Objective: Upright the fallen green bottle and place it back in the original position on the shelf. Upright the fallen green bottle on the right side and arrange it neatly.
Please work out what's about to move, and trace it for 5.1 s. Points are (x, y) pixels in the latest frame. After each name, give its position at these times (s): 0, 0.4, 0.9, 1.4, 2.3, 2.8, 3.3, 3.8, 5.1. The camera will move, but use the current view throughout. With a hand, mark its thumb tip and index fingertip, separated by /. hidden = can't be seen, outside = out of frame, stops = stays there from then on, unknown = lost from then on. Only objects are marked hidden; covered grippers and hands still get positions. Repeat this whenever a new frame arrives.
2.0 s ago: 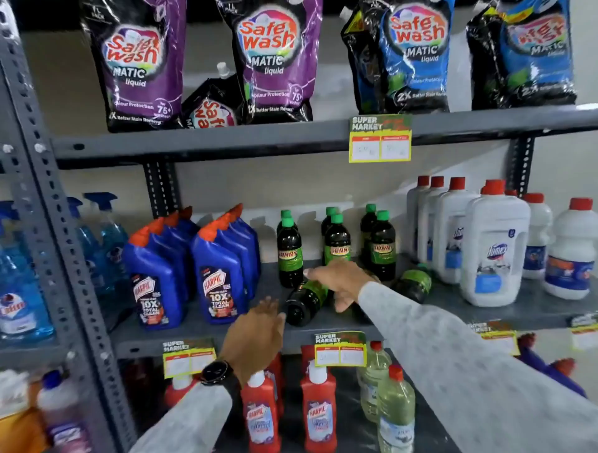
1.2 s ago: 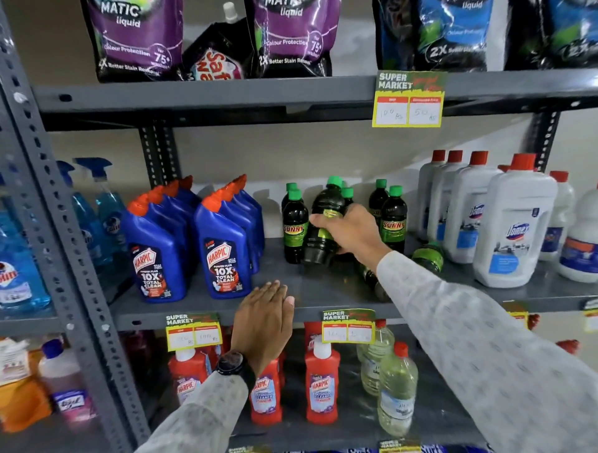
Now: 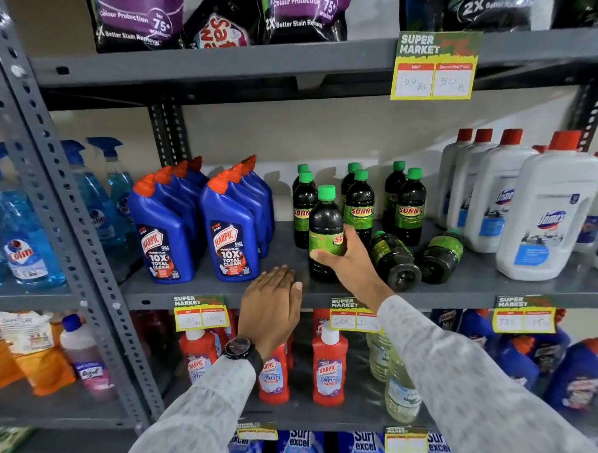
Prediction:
dark Sunny bottle with green cap and label: (393, 261) (393, 261) (393, 261) (393, 261) (395, 259) (383, 234) stops
right hand: (310, 258)/(326, 234) (315, 257)/(326, 228) (305, 261)/(332, 227) (313, 245)/(336, 220) (371, 243)/(387, 230) (361, 231)/(397, 213) (365, 248)/(394, 214) (355, 251)/(377, 230) (359, 252)/(383, 225)

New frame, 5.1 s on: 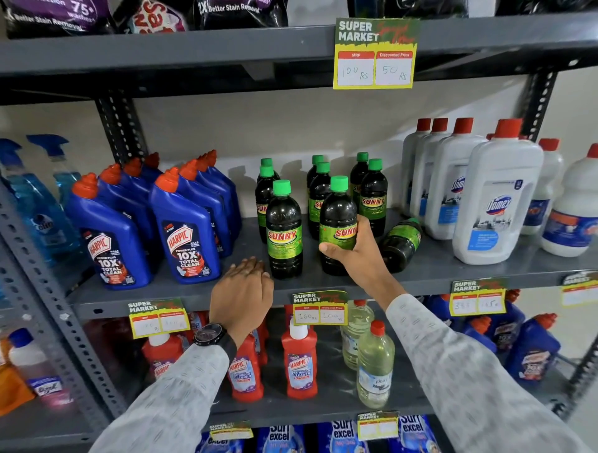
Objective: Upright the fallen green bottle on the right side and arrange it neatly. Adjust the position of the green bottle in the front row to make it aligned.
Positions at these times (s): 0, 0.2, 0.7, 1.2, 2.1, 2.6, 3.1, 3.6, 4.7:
dark Sunny bottle with green cap and label: (400, 245) (400, 245) (400, 245) (402, 247) (396, 214) (388, 225) stops
left hand: (264, 275)/(259, 271) (264, 275)/(259, 271) (263, 276)/(258, 272) (267, 270)/(263, 276) (266, 272)/(261, 278) (265, 274)/(260, 277) (264, 274)/(259, 278) (265, 275)/(260, 275) (300, 266)/(274, 230)
right hand: (318, 246)/(344, 217) (328, 245)/(343, 218) (322, 240)/(352, 213) (391, 215)/(420, 219) (375, 225)/(406, 212) (370, 230)/(401, 207) (367, 242)/(393, 217) (373, 245)/(395, 215) (321, 260)/(359, 227)

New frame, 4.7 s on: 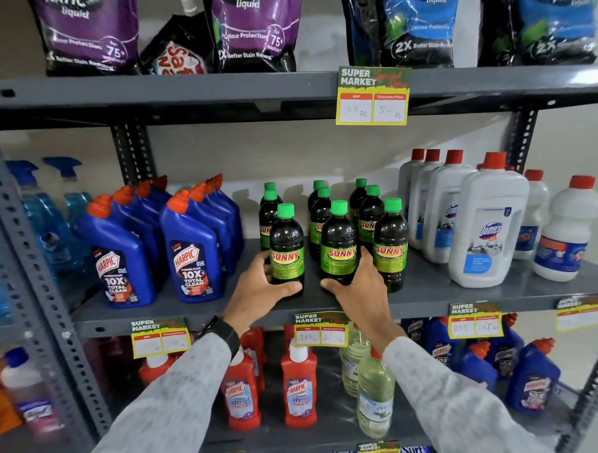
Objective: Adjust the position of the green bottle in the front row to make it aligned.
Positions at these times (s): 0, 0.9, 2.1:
dark Sunny bottle with green cap and label: (287, 250) (268, 253) (271, 257)
left hand: (302, 287)/(277, 251) (282, 287)/(265, 258) (348, 285)/(324, 247)
right hand: (322, 281)/(359, 249) (322, 285)/(345, 253) (382, 280)/(403, 249)

